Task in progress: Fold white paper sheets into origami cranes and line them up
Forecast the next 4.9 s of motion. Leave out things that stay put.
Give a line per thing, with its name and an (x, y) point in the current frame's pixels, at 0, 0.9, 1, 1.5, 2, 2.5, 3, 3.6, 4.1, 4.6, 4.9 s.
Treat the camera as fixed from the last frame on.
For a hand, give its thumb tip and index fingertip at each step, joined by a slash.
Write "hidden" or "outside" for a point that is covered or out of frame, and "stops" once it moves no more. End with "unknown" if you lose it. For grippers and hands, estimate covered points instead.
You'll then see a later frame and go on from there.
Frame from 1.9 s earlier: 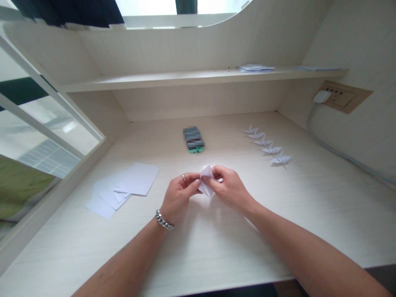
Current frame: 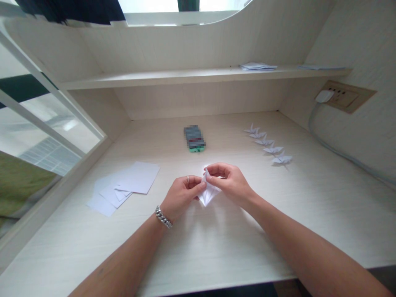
partly folded white origami paper: (208, 190) (208, 195) (208, 196) (209, 196) (209, 198) (208, 199) (203, 183) (203, 179) (205, 183) stops
left hand: (210, 184)/(208, 188) (211, 189)/(209, 195) (211, 190)/(209, 196) (211, 192)/(207, 198) (211, 192)/(209, 200) (211, 191)/(210, 198) (205, 177)/(204, 178) (213, 192)/(206, 175) (204, 181)/(201, 177) stops
right hand: (205, 177)/(203, 171) (205, 181)/(205, 171) (206, 180)/(205, 172) (209, 170)/(207, 167) (206, 180)/(207, 177) (204, 183)/(204, 174) (201, 185)/(200, 177) (205, 178)/(206, 172) (203, 181)/(204, 177) (209, 175)/(205, 176) (205, 180)/(205, 176)

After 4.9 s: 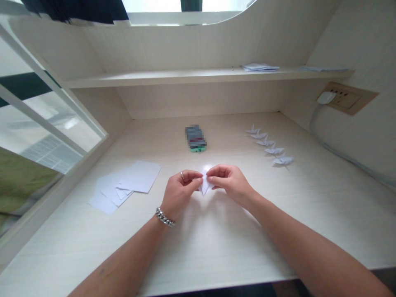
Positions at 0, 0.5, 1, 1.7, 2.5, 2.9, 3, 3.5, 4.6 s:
partly folded white origami paper: (205, 183) (204, 176) (208, 179) (209, 177) (211, 176) (208, 181) (206, 180) (203, 175) (201, 175)
left hand: (204, 180)/(203, 177) (209, 182)/(204, 185) (206, 179)/(205, 185) (205, 178)/(203, 181) (205, 180)/(204, 179) (201, 176)/(201, 181) (196, 172)/(196, 176) (204, 175)/(202, 172) (198, 173)/(199, 170)
right hand: (206, 179)/(207, 176) (208, 175)/(213, 170) (207, 174)/(208, 178) (210, 170)/(210, 174) (211, 174)/(213, 177) (207, 179)/(210, 182) (207, 178)/(209, 182) (207, 179)/(200, 177) (210, 178)/(200, 176)

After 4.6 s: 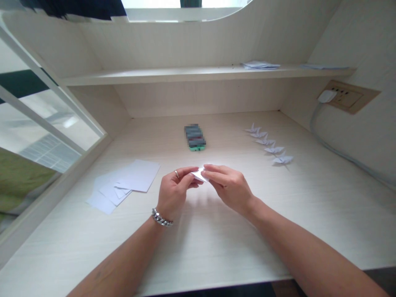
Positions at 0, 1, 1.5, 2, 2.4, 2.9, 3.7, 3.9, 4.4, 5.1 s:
partly folded white origami paper: (200, 175) (198, 182) (199, 180) (198, 177) (201, 175) (202, 177) (199, 183) (198, 183) (199, 184) (200, 186)
left hand: (196, 173)/(198, 169) (207, 185)/(202, 176) (202, 176)/(203, 178) (199, 177)/(197, 169) (197, 179)/(199, 169) (199, 183)/(206, 170) (204, 178)/(204, 170) (203, 178)/(204, 171) (204, 180)/(206, 170) (205, 181)/(207, 171)
right hand: (209, 178)/(199, 176) (206, 175)/(203, 175) (205, 179)/(203, 179) (201, 183)/(202, 172) (211, 179)/(201, 173) (212, 174)/(203, 169) (204, 178)/(200, 176) (204, 179)/(200, 176) (204, 183)/(201, 177) (202, 187)/(202, 179)

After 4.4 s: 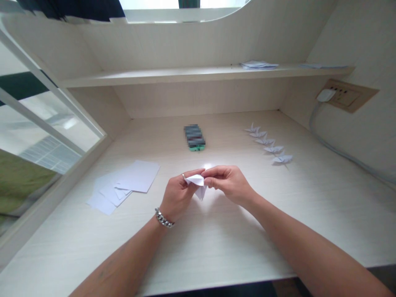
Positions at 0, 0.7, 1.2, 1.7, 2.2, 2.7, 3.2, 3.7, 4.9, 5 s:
partly folded white origami paper: (199, 184) (199, 186) (200, 186) (202, 183) (195, 178) (193, 178) (192, 177) (192, 176) (200, 181) (200, 181)
left hand: (203, 180)/(205, 170) (204, 181)/(206, 171) (206, 180)/(207, 171) (209, 181)/(206, 171) (204, 176)/(196, 168) (204, 176)/(195, 167) (201, 173)/(193, 166) (201, 172)/(193, 166) (204, 182)/(203, 176) (204, 178)/(203, 175)
right hand: (203, 183)/(201, 178) (202, 187)/(201, 179) (202, 184)/(200, 179) (205, 177)/(202, 177) (200, 179)/(204, 182) (196, 186)/(199, 192) (197, 192)/(198, 197) (197, 193)/(198, 197) (206, 178)/(203, 174) (204, 177)/(202, 174)

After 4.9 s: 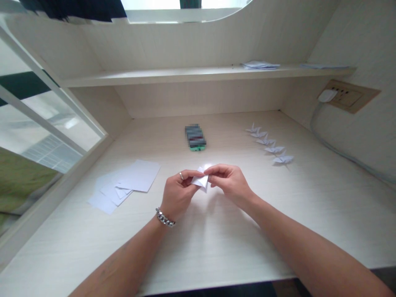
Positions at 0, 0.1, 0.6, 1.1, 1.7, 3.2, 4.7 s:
partly folded white origami paper: (201, 181) (201, 182) (202, 179) (204, 177) (207, 178) (202, 179) (204, 191)
left hand: (205, 182)/(204, 176) (205, 179)/(203, 176) (205, 176)/(203, 178) (196, 171)/(202, 172) (205, 177)/(205, 176) (205, 178)/(201, 180) (211, 186)/(206, 190)
right hand: (206, 179)/(204, 174) (205, 177)/(203, 174) (203, 177)/(204, 179) (205, 174)/(205, 177) (204, 177)/(206, 179) (204, 175)/(200, 178) (203, 179)/(201, 182)

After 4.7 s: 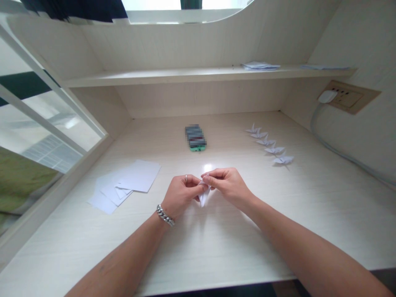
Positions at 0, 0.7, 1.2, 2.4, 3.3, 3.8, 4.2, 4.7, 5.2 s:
partly folded white origami paper: (204, 191) (205, 191) (204, 193) (206, 194) (206, 180) (207, 178) (206, 177) (207, 175) (208, 173)
left hand: (211, 186)/(206, 190) (212, 189)/(207, 193) (212, 190)/(206, 194) (212, 189)/(206, 194) (207, 178)/(208, 179) (208, 180)/(204, 173) (209, 181)/(202, 173) stops
right hand: (203, 179)/(200, 183) (203, 177)/(201, 181) (205, 176)/(204, 179) (205, 179)/(206, 185) (206, 174)/(206, 174) (205, 177)/(203, 180) (205, 175)/(203, 178) (206, 172)/(205, 175) (206, 169)/(206, 172)

